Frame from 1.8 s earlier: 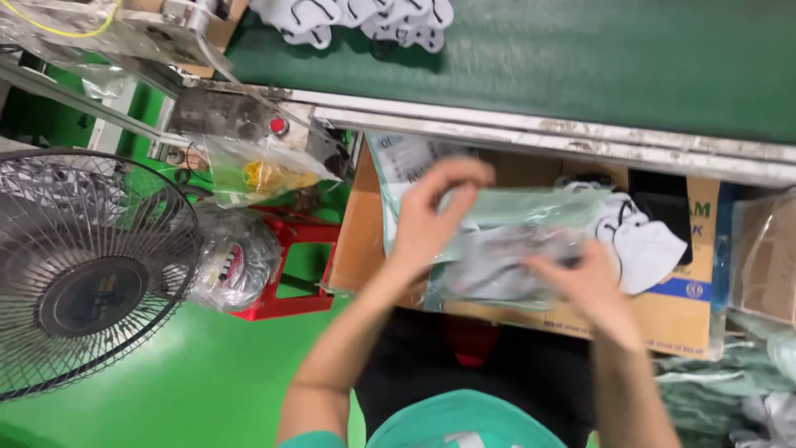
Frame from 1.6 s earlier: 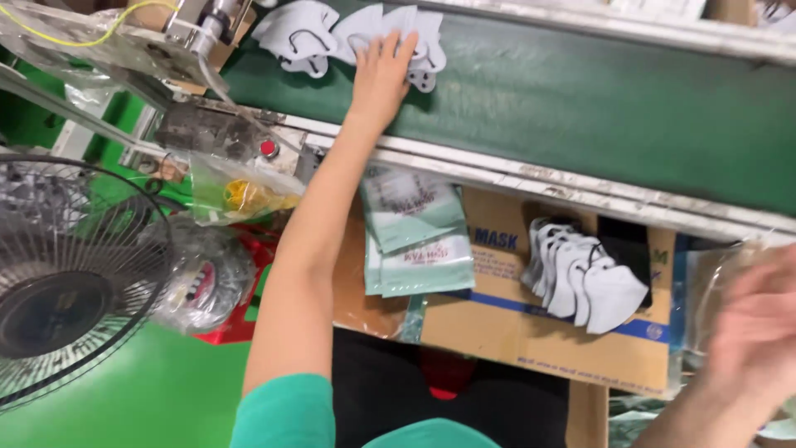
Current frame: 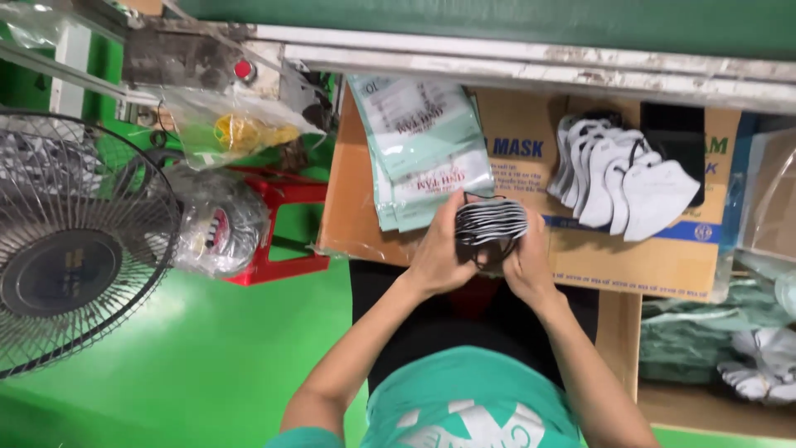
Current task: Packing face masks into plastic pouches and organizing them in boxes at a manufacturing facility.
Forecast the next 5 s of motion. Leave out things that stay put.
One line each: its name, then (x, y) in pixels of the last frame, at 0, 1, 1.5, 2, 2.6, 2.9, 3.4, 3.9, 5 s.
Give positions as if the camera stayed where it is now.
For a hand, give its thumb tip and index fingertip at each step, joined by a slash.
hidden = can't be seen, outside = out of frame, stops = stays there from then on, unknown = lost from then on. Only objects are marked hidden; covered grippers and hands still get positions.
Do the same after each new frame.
small stack of white masks: (490, 227) (466, 195) (445, 158) (419, 112) hidden hidden hidden (510, 261) hidden
green and clear plastic pouch: (413, 122) (439, 122) (451, 123) (433, 122) (467, 277) (468, 265) (462, 253) (520, 242) outside
thick stack of white masks: (619, 180) (619, 180) (619, 180) (619, 180) (619, 180) (619, 180) (619, 180) (619, 180) (619, 136)
right hand: (504, 231)/(511, 199) (461, 186)/(477, 172) (465, 169)/(494, 147) (465, 177)/(456, 163) (521, 249)/(542, 223) (558, 214)/(560, 207) (528, 223)/(531, 223) (589, 245)/(594, 224) (614, 177)/(651, 142)

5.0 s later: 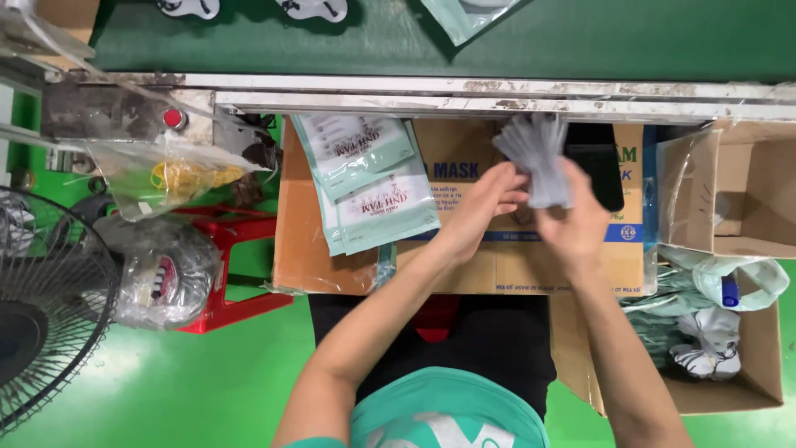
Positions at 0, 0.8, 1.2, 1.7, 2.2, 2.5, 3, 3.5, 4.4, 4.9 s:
thick stack of white masks: (537, 157) (522, 213) (521, 235) (522, 216) (276, 267) (280, 324) (299, 315) (249, 326) (473, 284) (473, 269)
yellow rubber band: hidden hidden hidden hidden hidden hidden hidden (107, 205) (524, 216) (454, 287)
left hand: (509, 174)/(515, 168) (501, 247)/(483, 167) (501, 248)/(495, 176) (507, 251)/(491, 186) (312, 291)/(302, 273) (290, 337)/(283, 324) (310, 335)/(298, 323) (254, 345)/(217, 307) (452, 304)/(459, 275) (463, 288)/(448, 207)
right hand: (539, 192)/(564, 160) (502, 237)/(576, 169) (501, 253)/(549, 184) (535, 232)/(538, 201) (256, 239)/(232, 228) (160, 177)/(157, 179) (182, 173)/(185, 167) (117, 205)/(110, 196) (597, 208)/(503, 203) (520, 356)/(495, 305)

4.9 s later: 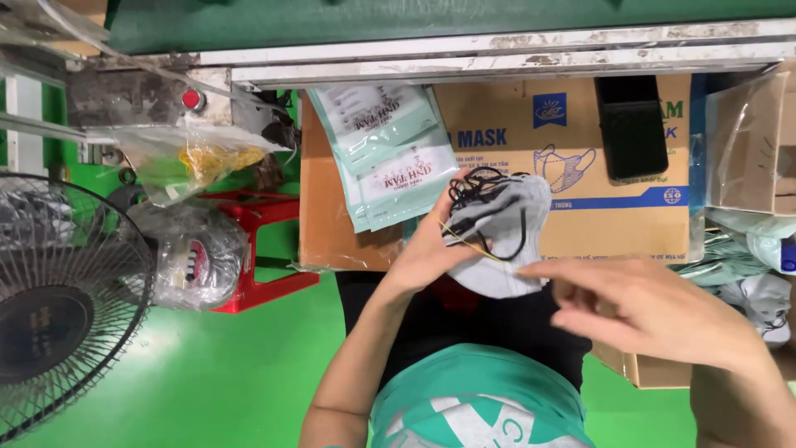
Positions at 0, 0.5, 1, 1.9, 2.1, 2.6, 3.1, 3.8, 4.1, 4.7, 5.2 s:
thick stack of white masks: (500, 231) (527, 241) (553, 228) (529, 249) (524, 229) (553, 249) (553, 276) (577, 271) (637, 332) (676, 314) (671, 325)
yellow rubber band: (480, 250) (469, 239) (493, 228) (529, 268) (534, 269) (547, 273) (532, 276) (574, 277) (605, 288) (665, 311) (703, 325)
left hand: (490, 252)/(471, 169) (513, 277)/(499, 173) (476, 226)/(476, 208) (511, 258)/(516, 215) (521, 253)/(509, 195) (524, 239)/(518, 181) (544, 247)/(540, 233) (586, 272)/(581, 266) (639, 314)/(647, 285) (607, 288)/(630, 257) (579, 277)/(613, 252)
right hand: (552, 317)/(524, 267) (553, 277)/(541, 234) (579, 230)/(575, 220) (556, 269)/(544, 239) (535, 266)/(552, 205) (561, 284)/(576, 248) (591, 294)/(594, 274) (608, 313)/(627, 294) (641, 354)/(642, 337) (717, 319)/(711, 320) (733, 313)/(735, 314)

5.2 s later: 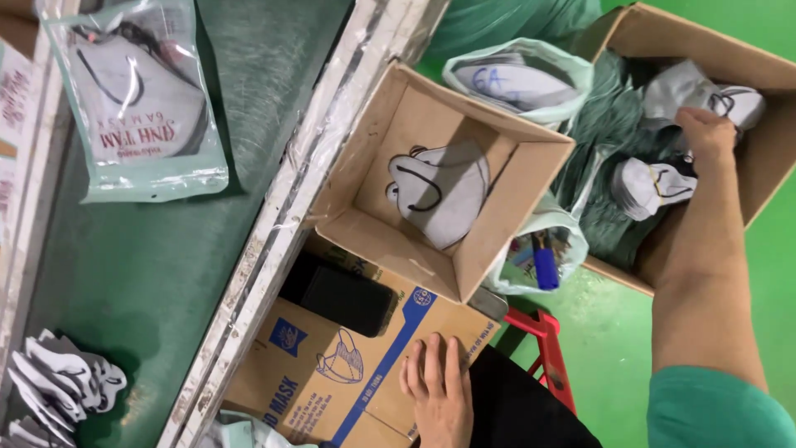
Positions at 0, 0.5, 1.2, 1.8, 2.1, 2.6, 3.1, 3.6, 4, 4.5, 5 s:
banded bundle of grey masks: (678, 95) (692, 144) outside outside outside outside outside outside outside outside outside
left hand: (460, 369)/(449, 341) (471, 368)/(437, 336) outside outside outside outside outside outside outside outside outside
right hand: (678, 119)/(683, 113) (731, 173)/(741, 175) outside outside outside outside outside outside outside outside outside

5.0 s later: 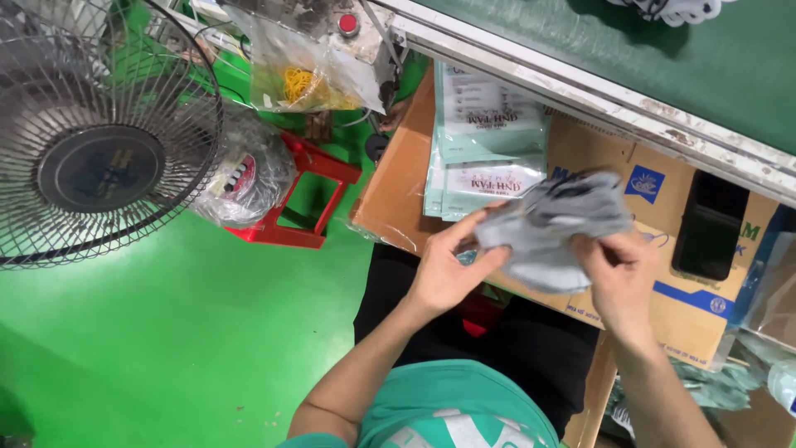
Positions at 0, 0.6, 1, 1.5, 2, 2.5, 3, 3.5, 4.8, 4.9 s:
banded bundle of grey masks: (553, 229) (573, 226) (564, 243) (547, 250) (579, 262) (596, 294) (570, 281) (632, 400) hidden hidden
small stack of white masks: hidden hidden hidden hidden hidden hidden hidden hidden (732, 5) (678, 109)
left hand: (503, 253)/(494, 197) (537, 260)/(568, 234) (529, 250)/(508, 231) (546, 259)/(550, 228) (590, 271)/(597, 236) (622, 278)/(624, 260) (561, 270)/(588, 252) (591, 308)/(615, 271) (624, 219)/(667, 169) (648, 204)/(700, 139)
right hand: (581, 239)/(580, 239) (583, 243)/(582, 227) (585, 255)/(585, 241) (572, 273)/(576, 260) (586, 292)/(592, 263) (624, 314)/(632, 299) (596, 289)/(643, 264) (649, 422)/(641, 413) (762, 64)/(762, 38) (712, 153)/(710, 114)

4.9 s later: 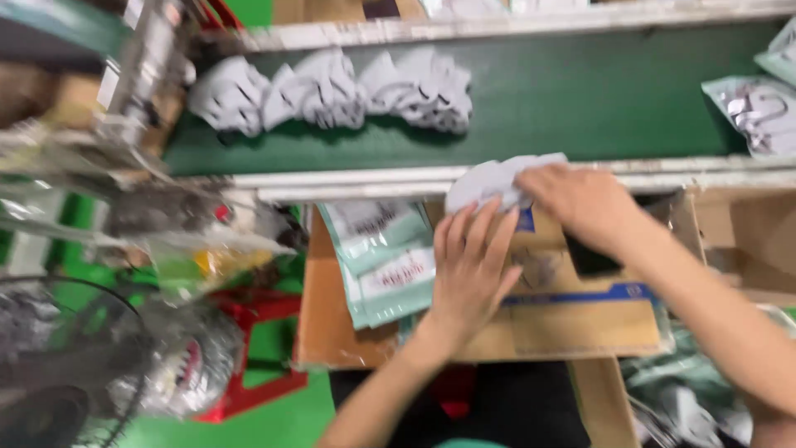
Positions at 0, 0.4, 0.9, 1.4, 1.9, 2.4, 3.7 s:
small stack of white masks: (498, 184) (525, 298) (528, 292) (536, 273) (417, 263) (488, 283) (455, 285)
green and clear plastic pouch: (371, 228) (371, 228) (371, 228) (371, 228) (353, 222) (445, 257) (458, 290)
left hand: (511, 267)/(505, 216) (515, 319)/(495, 259) (529, 319)/(491, 249) (474, 289)/(468, 255) (393, 247)/(394, 240) (463, 294)/(457, 288) (475, 350)/(473, 324)
right hand: (550, 194)/(530, 170) (525, 322)/(552, 247) (513, 319)/(556, 247) (555, 272)/(556, 263) (438, 248)/(440, 239) (479, 275)/(489, 267) (507, 315)/(514, 296)

